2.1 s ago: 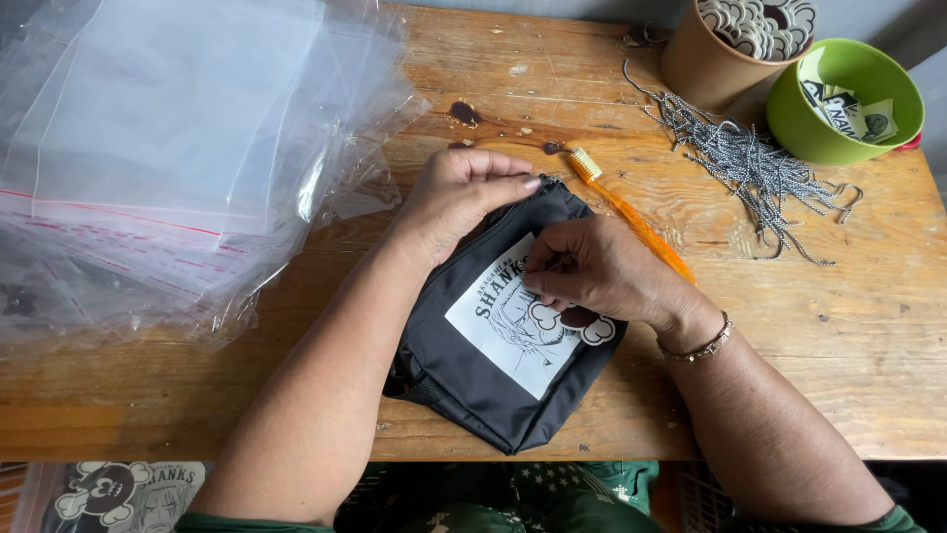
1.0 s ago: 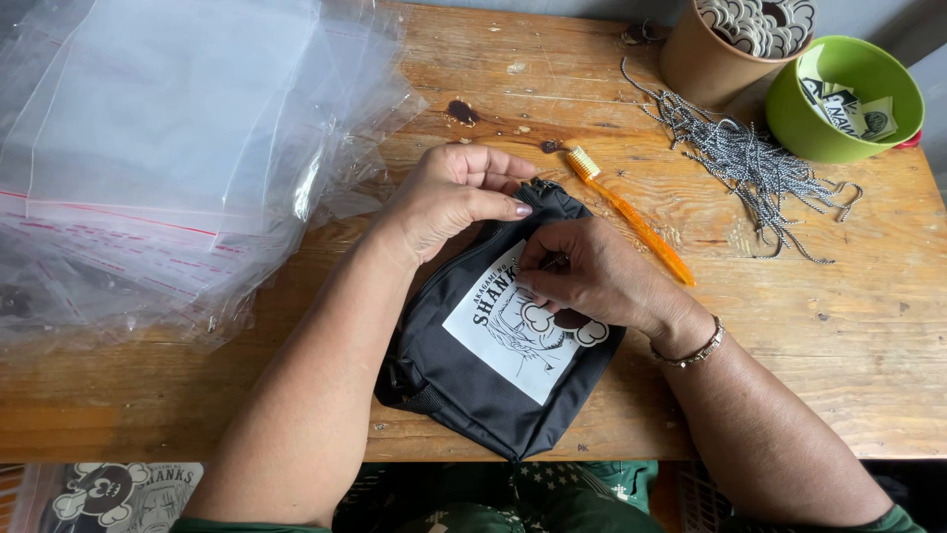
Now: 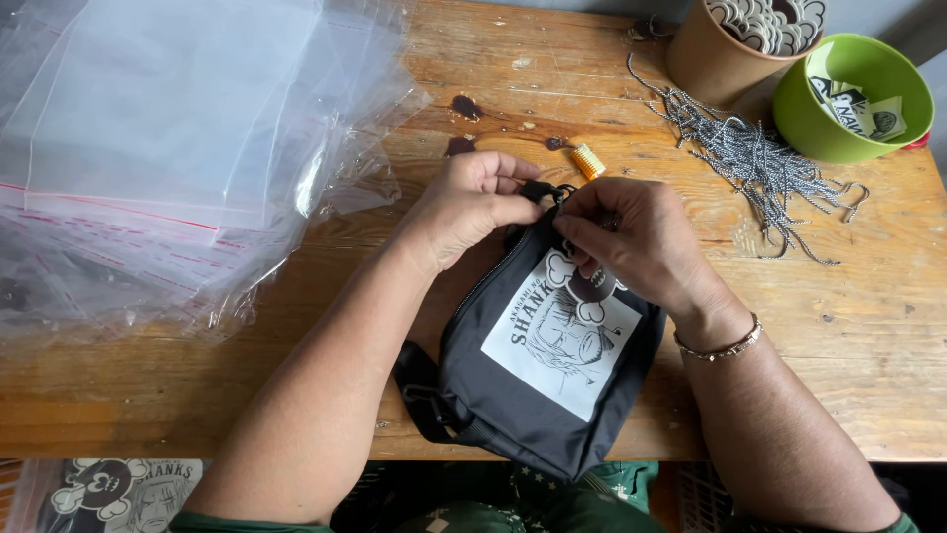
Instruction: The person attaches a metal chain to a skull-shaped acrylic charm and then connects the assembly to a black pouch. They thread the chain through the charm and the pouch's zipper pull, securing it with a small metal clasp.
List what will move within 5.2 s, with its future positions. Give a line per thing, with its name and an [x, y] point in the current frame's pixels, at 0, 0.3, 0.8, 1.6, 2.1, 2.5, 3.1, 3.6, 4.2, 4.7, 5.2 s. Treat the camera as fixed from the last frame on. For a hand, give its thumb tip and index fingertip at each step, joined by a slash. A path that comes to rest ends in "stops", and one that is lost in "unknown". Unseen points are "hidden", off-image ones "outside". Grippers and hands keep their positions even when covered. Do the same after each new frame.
black pouch with white Shanks label: [547, 341] [561, 334] [575, 334] [580, 335] [577, 324] [589, 315] [592, 320] stops
skull-and-crossbones charm with metal chain: [590, 281] [589, 272] [593, 272] [601, 263] [605, 256] [615, 246] [625, 262] [611, 261] stops
left hand: [543, 215]/[541, 172] [535, 215]/[500, 150] [535, 227]/[524, 190] [543, 218]/[554, 205] [575, 220]/[575, 203] [572, 205]/[570, 192] [569, 211]/[570, 203] [568, 212]/[559, 215] [557, 216]/[548, 223] [564, 216]/[558, 219] [564, 195]/[567, 205]
right hand: [561, 231]/[560, 232] [567, 213]/[559, 196] [570, 211]/[558, 200] [575, 210]/[572, 203] [583, 191]/[581, 188] [596, 191]/[595, 191] [595, 211]/[589, 206] [587, 204]/[581, 196] [578, 211]/[577, 205] [577, 209]/[575, 203] [580, 200]/[578, 198]

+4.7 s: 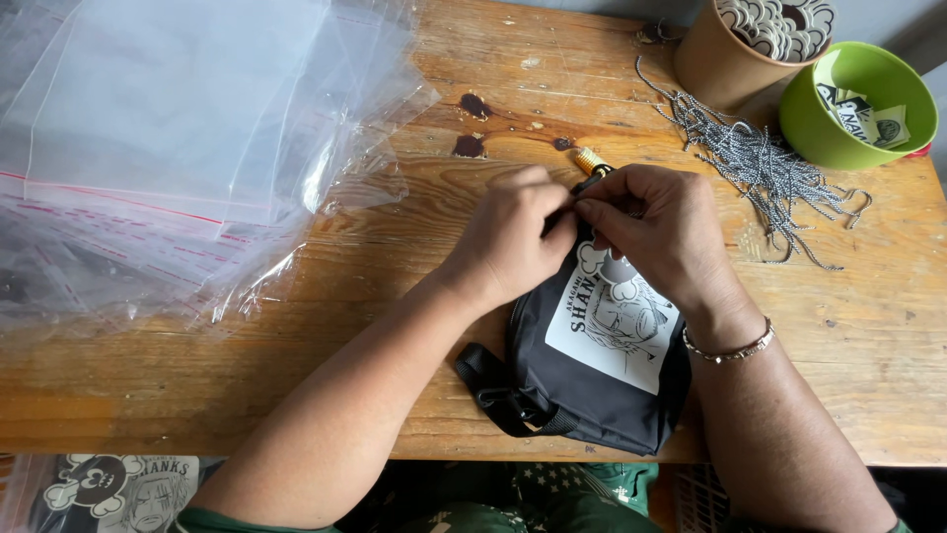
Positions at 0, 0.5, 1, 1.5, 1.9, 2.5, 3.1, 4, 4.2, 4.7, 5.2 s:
skull-and-crossbones charm with metal chain: [617, 264] [619, 258] [626, 260] [625, 260] [622, 259] [619, 256] [615, 255] [615, 256] [611, 258] [602, 236] [591, 217]
left hand: [573, 217]/[566, 220] [573, 196]/[575, 205] [583, 198]/[577, 211] [580, 197]/[579, 213] [571, 197]/[576, 209] [580, 199]/[579, 195] [562, 190]/[566, 200] [572, 206]/[571, 205] [564, 203]/[563, 209] [545, 187]/[545, 191] [551, 172]/[551, 179]
right hand: [586, 210]/[584, 203] [590, 201]/[587, 199] [597, 200]/[597, 195] [597, 197]/[593, 192] [587, 208]/[586, 194] [584, 213]/[589, 202] [580, 215]/[584, 207] [575, 217]/[577, 209] [568, 226]/[570, 214] [589, 219]/[575, 199] [592, 213]/[585, 191]

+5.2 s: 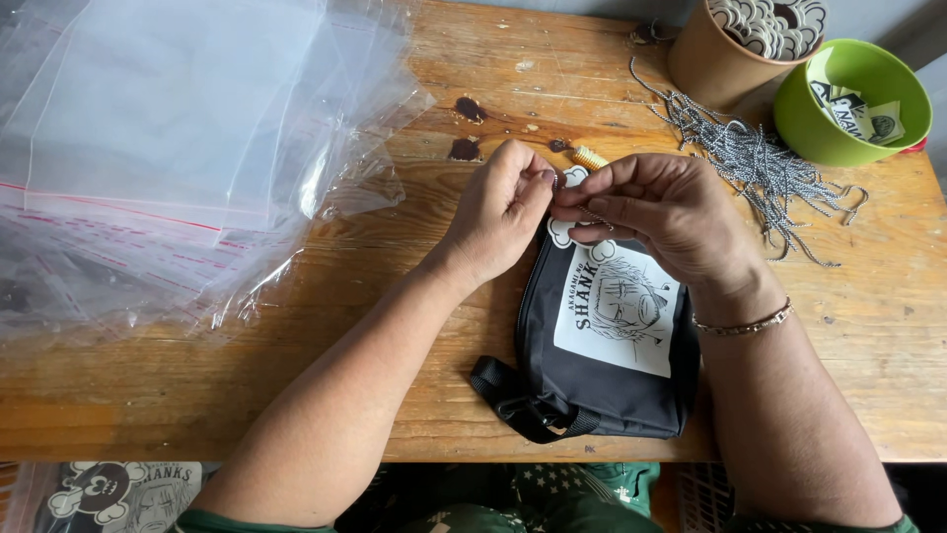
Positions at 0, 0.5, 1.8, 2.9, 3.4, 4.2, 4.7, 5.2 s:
skull-and-crossbones charm with metal chain: [586, 218] [593, 225] [587, 241] [579, 257] [579, 252] [588, 249] [584, 250] [592, 247]
left hand: [545, 173]/[546, 181] [554, 188]/[553, 180] [559, 193]/[567, 187] [563, 220]/[577, 195] [554, 192]/[555, 191] [553, 192]/[554, 196] [562, 192]/[561, 188] [575, 192]/[577, 183]
right hand: [587, 214]/[580, 192] [571, 210]/[578, 196] [572, 189]/[568, 215] [571, 212]/[562, 199] [567, 197]/[565, 188] [566, 189]/[582, 168] [564, 209]/[573, 200] [567, 198]/[576, 195]

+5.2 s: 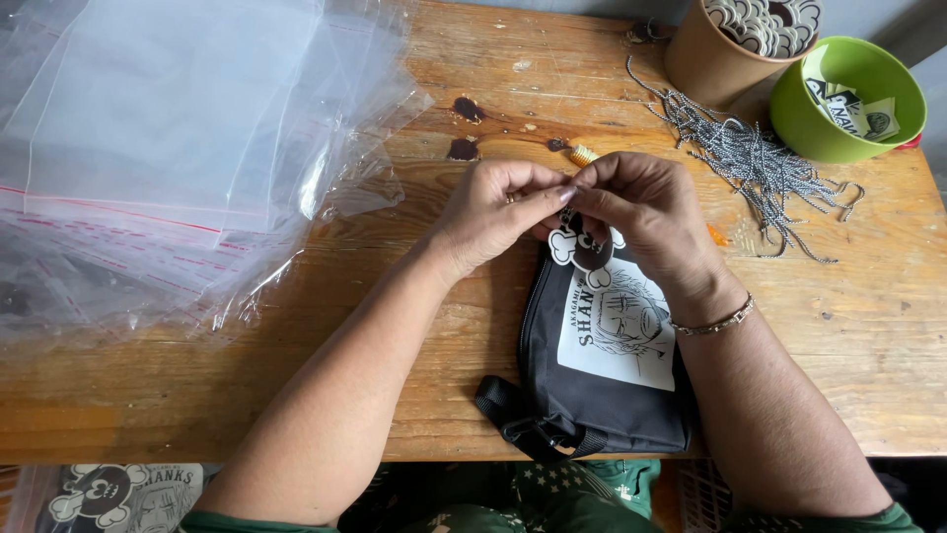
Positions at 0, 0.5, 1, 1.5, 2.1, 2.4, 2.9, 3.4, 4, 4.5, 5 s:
skull-and-crossbones charm with metal chain: [590, 246] [585, 257] [582, 259] [578, 258] [572, 265] [571, 258] [568, 260] [564, 255] stops
left hand: [573, 192]/[575, 182] [565, 205]/[561, 200] [566, 204]/[563, 204] [561, 203]/[553, 205] [554, 212]/[554, 218] [543, 199]/[546, 213] [543, 209]/[548, 210] [537, 213]/[545, 215] [544, 199]/[544, 201] [538, 203]/[542, 209] [534, 207]/[538, 213]
right hand: [565, 198]/[574, 195] [565, 210]/[571, 204] [569, 208]/[572, 203] [566, 198]/[571, 198] [558, 212]/[565, 209] [555, 216]/[556, 202] [558, 214]/[564, 196] [555, 220]/[560, 209] stops

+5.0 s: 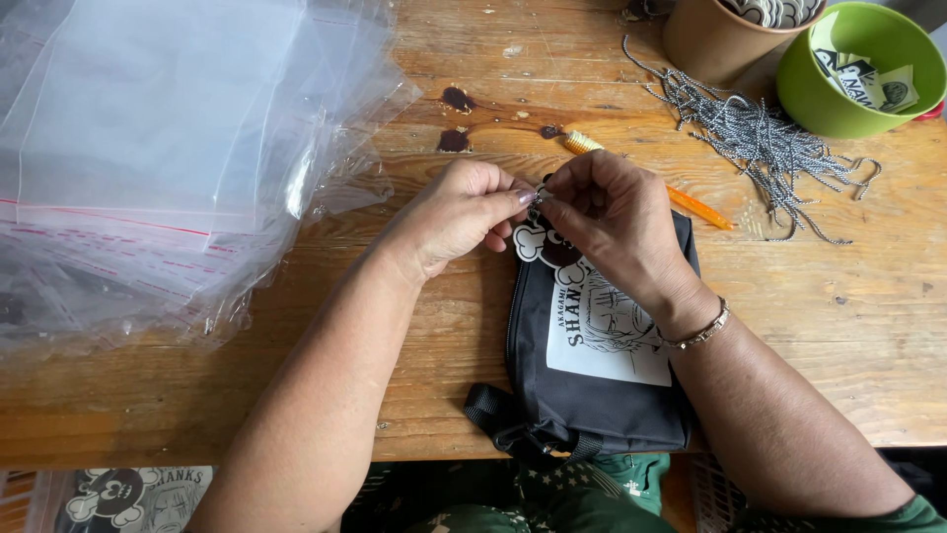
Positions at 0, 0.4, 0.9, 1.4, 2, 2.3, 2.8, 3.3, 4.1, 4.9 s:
black pouch with white Shanks label: [601, 324] [601, 326] [601, 326] [602, 326] [600, 327] [600, 326] [600, 325] [601, 324] [609, 350] [543, 299]
skull-and-crossbones charm with metal chain: [556, 244] [554, 246] [556, 244] [556, 244] [555, 245] [556, 244] [561, 235] [557, 231] [577, 289] [566, 255]
left hand: [526, 198]/[532, 204] [534, 195]/[535, 198] [531, 207]/[528, 214] [534, 210]/[530, 216] [530, 200]/[526, 213] [515, 195]/[514, 204] [501, 167]/[501, 190] [534, 202]/[537, 194] [573, 265]/[549, 234] [549, 250]/[504, 240]
right hand: [547, 206]/[549, 195] [542, 213]/[544, 210] [540, 205]/[535, 199] [538, 210]/[535, 208] [546, 207]/[546, 209] [552, 210]/[555, 206] [577, 187]/[576, 179] [571, 210]/[585, 177] [624, 263]/[613, 224] [599, 203]/[591, 149]

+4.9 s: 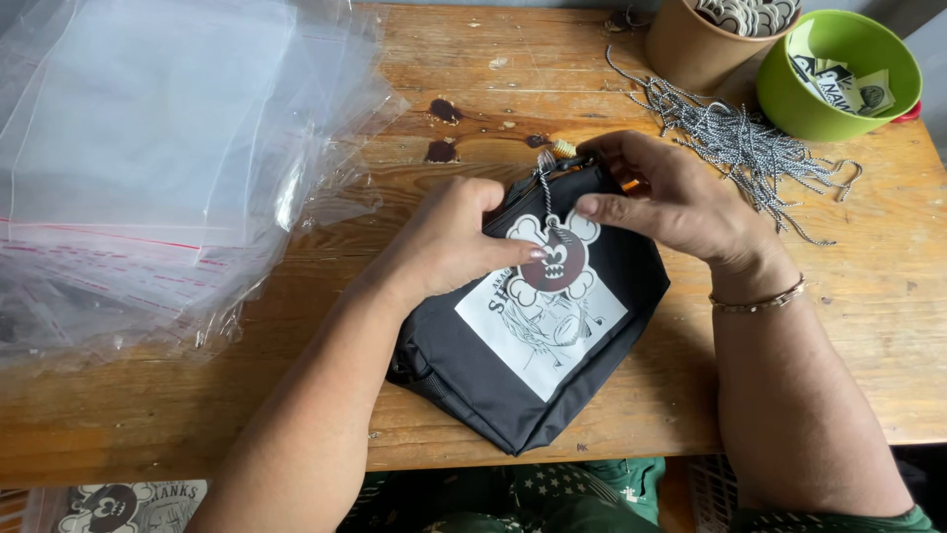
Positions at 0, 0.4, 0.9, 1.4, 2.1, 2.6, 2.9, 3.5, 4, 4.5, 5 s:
black pouch with white Shanks label: [533, 303] [550, 336] [534, 325] [514, 322] [510, 308] [499, 303] [498, 303] [498, 311] [508, 314] stops
skull-and-crossbones charm with metal chain: [553, 259] [583, 307] [569, 303] [549, 306] [530, 299] [519, 296] [518, 292] [533, 295] [543, 296] [538, 300] [552, 284]
left hand: [537, 255]/[492, 246] [559, 291]/[522, 267] [492, 261]/[509, 234] [475, 255]/[494, 239] [520, 262]/[482, 241] [507, 241]/[479, 234] [516, 238]/[488, 228] [541, 206]/[550, 178] [549, 206]/[552, 217] [538, 211]/[545, 202] [546, 217]/[548, 211]
right hand: [585, 208]/[577, 155] [594, 264]/[594, 226] [610, 274]/[584, 221] [599, 240]/[565, 201] [637, 183]/[650, 168] [529, 285]/[555, 267] [544, 265]/[547, 268] [549, 248]/[556, 246] [553, 249]/[561, 245] [553, 245]/[558, 242] [570, 203]/[578, 211]

